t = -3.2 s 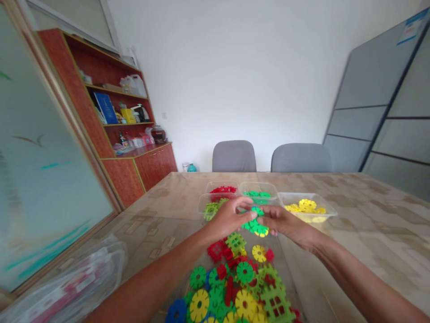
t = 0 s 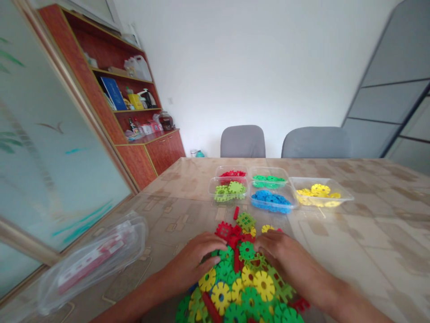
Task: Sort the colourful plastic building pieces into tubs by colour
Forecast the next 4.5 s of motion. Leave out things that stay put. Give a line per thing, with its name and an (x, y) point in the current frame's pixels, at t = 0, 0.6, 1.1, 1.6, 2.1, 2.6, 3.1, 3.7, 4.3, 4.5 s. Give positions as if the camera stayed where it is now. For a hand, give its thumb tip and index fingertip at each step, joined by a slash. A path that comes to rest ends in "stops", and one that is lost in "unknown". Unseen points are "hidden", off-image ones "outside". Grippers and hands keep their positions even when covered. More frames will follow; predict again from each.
bunch of green flower discs: hidden (228, 263) (212, 255) (210, 253) (214, 252) (205, 246) (217, 253) (226, 252) (240, 255) (237, 249)
bunch of green flower discs: hidden hidden (274, 268) (244, 246) (276, 293) hidden hidden (269, 278) (277, 272) (279, 275)
left hand: (221, 258)/(231, 252) (226, 267)/(235, 245) (211, 248)/(218, 246) (214, 262)/(218, 248) (216, 251)/(222, 246) (212, 249)/(214, 249) (219, 262)/(223, 247) (231, 257)/(228, 257) (241, 261)/(240, 257) (236, 256)/(238, 252)
right hand: (257, 248)/(259, 264) (297, 304)/(273, 288) (285, 271)/(274, 274) (248, 249)/(243, 244) (287, 289)/(267, 281) (274, 303)/(265, 301) (278, 313)/(269, 304) (274, 283)/(270, 278) (281, 270)/(278, 268) (281, 272)/(282, 270)

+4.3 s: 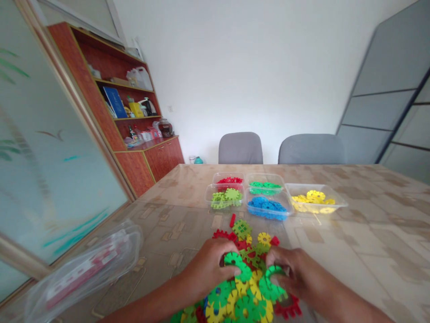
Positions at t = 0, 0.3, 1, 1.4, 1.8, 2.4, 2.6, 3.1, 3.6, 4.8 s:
bunch of green flower discs: (236, 265) (232, 259) (254, 185) hidden hidden hidden hidden hidden hidden hidden
bunch of green flower discs: (272, 283) (274, 285) (284, 200) hidden hidden hidden hidden hidden hidden hidden
green flower disc: hidden hidden hidden (268, 192) (268, 192) (265, 194) (266, 181) hidden hidden hidden
left hand: (237, 271)/(235, 267) (232, 266)/(234, 261) (259, 181)/(258, 180) (260, 173)/(257, 170) (244, 190)/(250, 191) (215, 210)/(221, 211) (212, 219)/(218, 220) unknown
right hand: (276, 280)/(274, 278) (277, 282)/(277, 279) (282, 191)/(285, 195) (281, 175)/(279, 176) (272, 196)/(270, 199) (264, 195)/(266, 191) (265, 177)/(266, 174) outside/(269, 310) (272, 320)/(253, 292) unknown

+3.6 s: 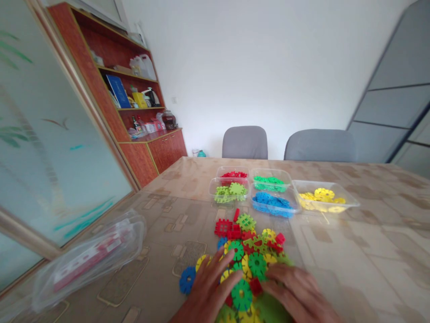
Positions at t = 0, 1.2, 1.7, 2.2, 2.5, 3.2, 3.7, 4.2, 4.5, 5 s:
bunch of yellow flower discs: hidden (202, 263) (200, 262) (202, 260) (226, 266) (268, 221) hidden hidden hidden hidden
bunch of yellow flower discs: hidden hidden hidden hidden (267, 287) (308, 211) hidden hidden hidden hidden
left hand: outside/(238, 274) (203, 258)/(209, 258) (203, 280)/(208, 260) (209, 265)/(206, 262) (237, 271)/(231, 267) (280, 230)/(279, 223) (316, 187)/(314, 183) (230, 240)/(238, 237) (222, 276)/(231, 269) (216, 277)/(217, 264)

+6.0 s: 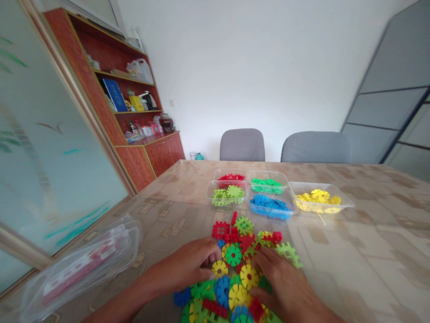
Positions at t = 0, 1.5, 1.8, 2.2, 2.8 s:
yellow flower disc: (220, 269) (224, 263) (227, 263) (232, 263) (239, 260)
bunch of yellow flower discs: hidden (273, 288) (268, 282) (269, 293) (263, 264)
left hand: (210, 278)/(217, 267) (224, 258)/(227, 260) (225, 262)/(226, 264) (229, 261)/(227, 262) (238, 256)/(232, 254)
right hand: (262, 289)/(253, 274) (279, 273)/(277, 284) (272, 291)/(262, 275) (268, 297)/(269, 285) (266, 264)/(269, 264)

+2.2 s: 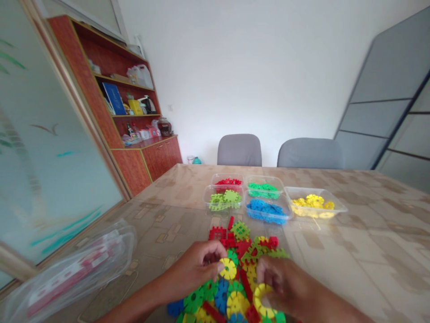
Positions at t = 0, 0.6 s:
bunch of yellow flower discs: (265, 300) (258, 269)
left hand: (225, 267)/(223, 267) (235, 261)/(228, 259)
right hand: (264, 304)/(265, 291) (261, 269)/(265, 269)

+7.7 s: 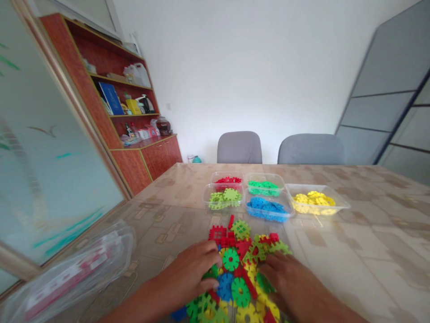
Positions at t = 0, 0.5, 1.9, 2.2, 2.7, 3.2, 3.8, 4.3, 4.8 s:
red square lattice piece: (217, 234) (217, 234) (217, 235) (216, 240) (218, 247) (226, 210) (228, 171) hidden hidden
lime green square lattice piece: (281, 249) (277, 250) (280, 251) (282, 256) (296, 285) stops
small red block: hidden hidden hidden hidden hidden hidden hidden (282, 262) (302, 258)
left hand: (219, 282)/(220, 273) (225, 277)/(235, 263) (215, 246)/(224, 232) (213, 252)/(225, 232) (210, 259)/(226, 233) (224, 221)/(232, 202) (233, 168)/(231, 165) (226, 232)/(234, 221) (217, 251)/(223, 256)

